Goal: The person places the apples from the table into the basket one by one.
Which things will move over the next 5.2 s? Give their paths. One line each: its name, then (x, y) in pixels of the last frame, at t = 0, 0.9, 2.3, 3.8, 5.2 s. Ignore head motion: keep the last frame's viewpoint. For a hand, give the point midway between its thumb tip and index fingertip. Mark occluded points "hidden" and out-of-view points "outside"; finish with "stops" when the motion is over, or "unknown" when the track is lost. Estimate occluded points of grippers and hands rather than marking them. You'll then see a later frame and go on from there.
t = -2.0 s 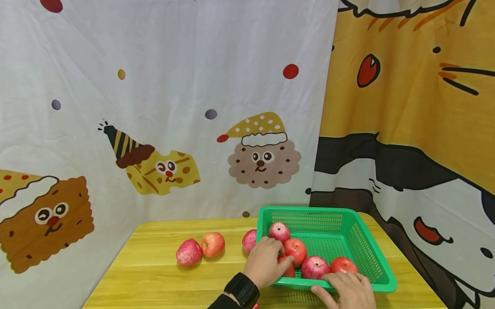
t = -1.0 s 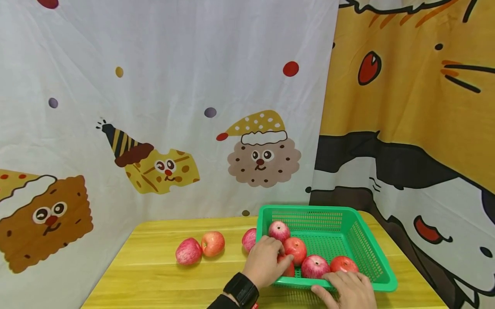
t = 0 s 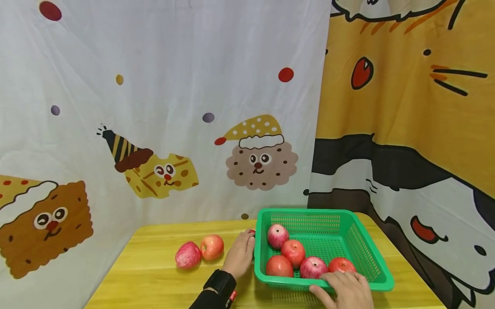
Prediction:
pink-red streaked apple: (251, 234) hidden (279, 236) stops
left hand: (256, 236) (256, 237) (285, 237) stops

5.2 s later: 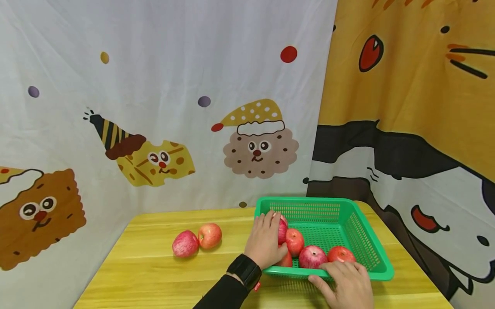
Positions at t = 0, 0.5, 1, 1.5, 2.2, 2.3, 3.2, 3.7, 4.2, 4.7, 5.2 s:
orange-red apple: (210, 236) (210, 236) (210, 236) (210, 236) (210, 236) (210, 236) (210, 236) (219, 238) (228, 240) (279, 237) (300, 253)
left hand: (283, 228) (283, 228) (282, 224) (276, 240) (260, 259) (259, 258) (253, 250) (222, 235) (229, 240) (283, 236) (304, 251)

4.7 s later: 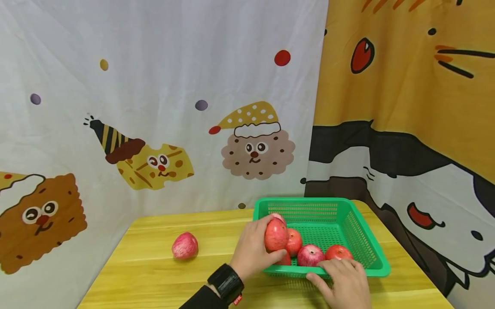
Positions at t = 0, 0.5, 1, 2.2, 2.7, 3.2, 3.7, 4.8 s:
orange-red apple: (276, 236) (298, 252) (317, 251) stops
left hand: (281, 235) (302, 250) (305, 265) (298, 265) (298, 266) (276, 254) (207, 246) (198, 245)

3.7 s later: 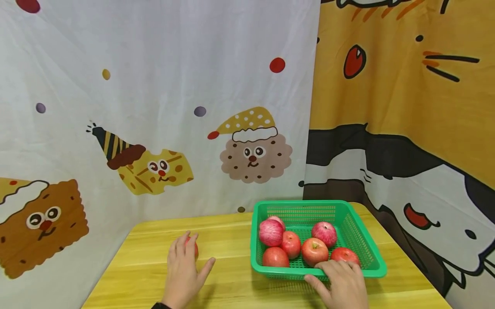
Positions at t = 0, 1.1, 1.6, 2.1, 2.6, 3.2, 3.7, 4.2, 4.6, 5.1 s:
pink-red streaked apple: (190, 249) (192, 250) (191, 250) (193, 250) (198, 251) (211, 259) (226, 242) (287, 240) (293, 247) (304, 257)
left hand: (206, 248) (197, 248) (199, 245) (200, 247) (207, 252) (220, 257) (235, 240) (297, 239) (304, 247) (303, 255)

